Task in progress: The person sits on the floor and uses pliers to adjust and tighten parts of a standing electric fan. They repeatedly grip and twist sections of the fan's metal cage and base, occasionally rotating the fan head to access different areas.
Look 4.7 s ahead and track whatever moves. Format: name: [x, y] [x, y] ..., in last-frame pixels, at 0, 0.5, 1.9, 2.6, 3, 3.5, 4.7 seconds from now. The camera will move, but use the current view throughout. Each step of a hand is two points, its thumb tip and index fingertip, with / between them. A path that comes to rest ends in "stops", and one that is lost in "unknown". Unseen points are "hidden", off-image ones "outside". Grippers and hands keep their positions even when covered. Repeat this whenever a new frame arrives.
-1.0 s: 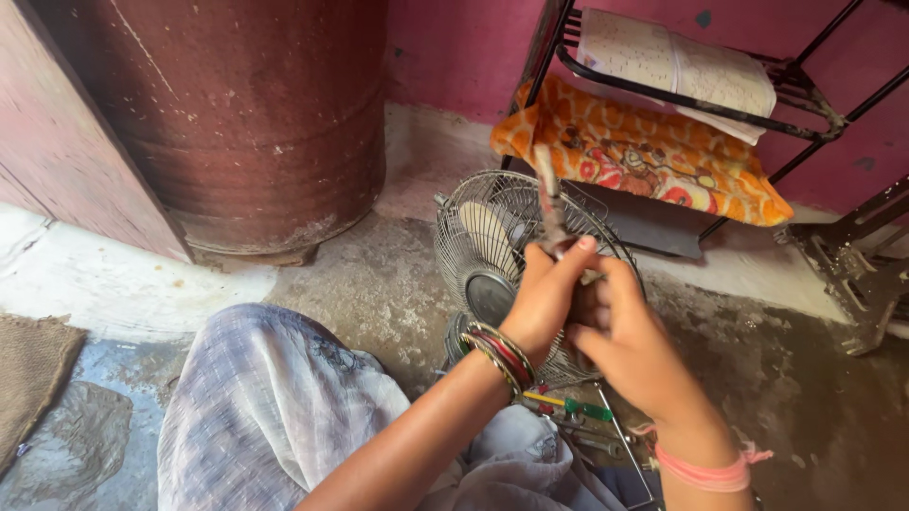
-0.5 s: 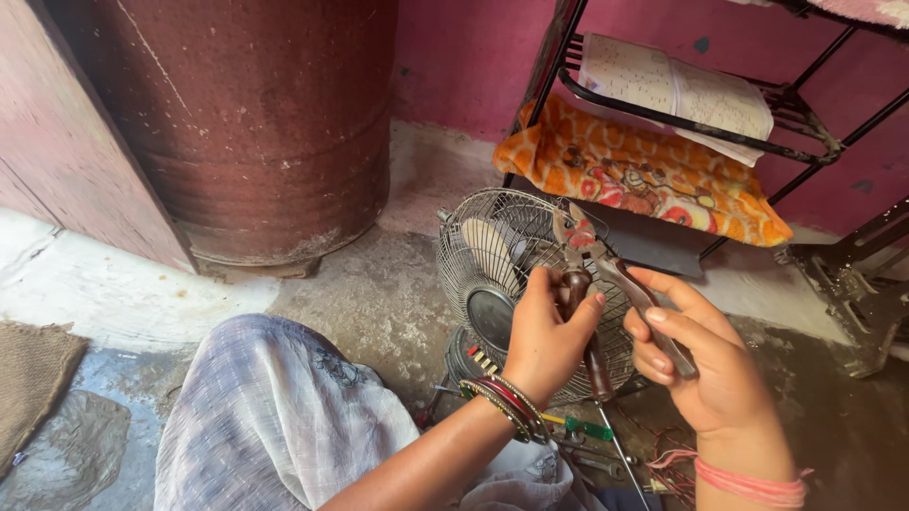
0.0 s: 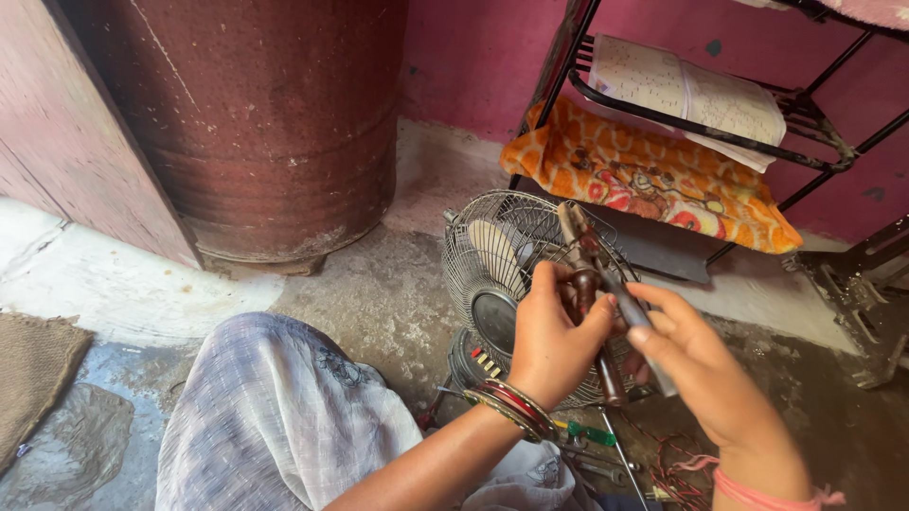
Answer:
brown-handled metal pliers: [595, 281] [621, 276] [683, 254] [675, 252] [675, 250] [677, 251] [661, 281]
left hand: [610, 299]/[578, 283] [651, 294]/[613, 259] [595, 304]/[560, 238] [590, 305]/[564, 240] [590, 307]/[564, 241] [588, 306]/[563, 240] [593, 308]/[573, 245]
right hand: [637, 335]/[624, 288] [650, 318]/[630, 294] [728, 279]/[695, 253] [730, 271]/[703, 239] [725, 272]/[693, 243] [719, 279]/[693, 251] [709, 288]/[668, 283]

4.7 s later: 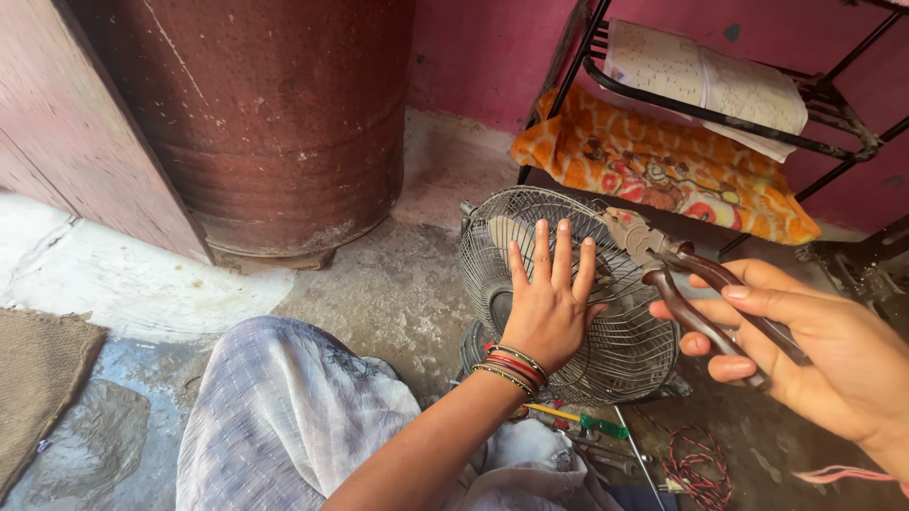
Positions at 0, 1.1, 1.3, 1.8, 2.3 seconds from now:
brown-handled metal pliers: [679, 278] [671, 298] [672, 302] [659, 296] [646, 289]
left hand: [606, 303]/[587, 239] [632, 323]/[617, 283] [655, 308]/[650, 306] [652, 294]/[635, 296] [650, 288]/[624, 293]
right hand: [731, 287]/[686, 280] [736, 325]/[694, 297] [734, 332]/[687, 302] [719, 317]/[680, 294] [693, 333]/[666, 306]

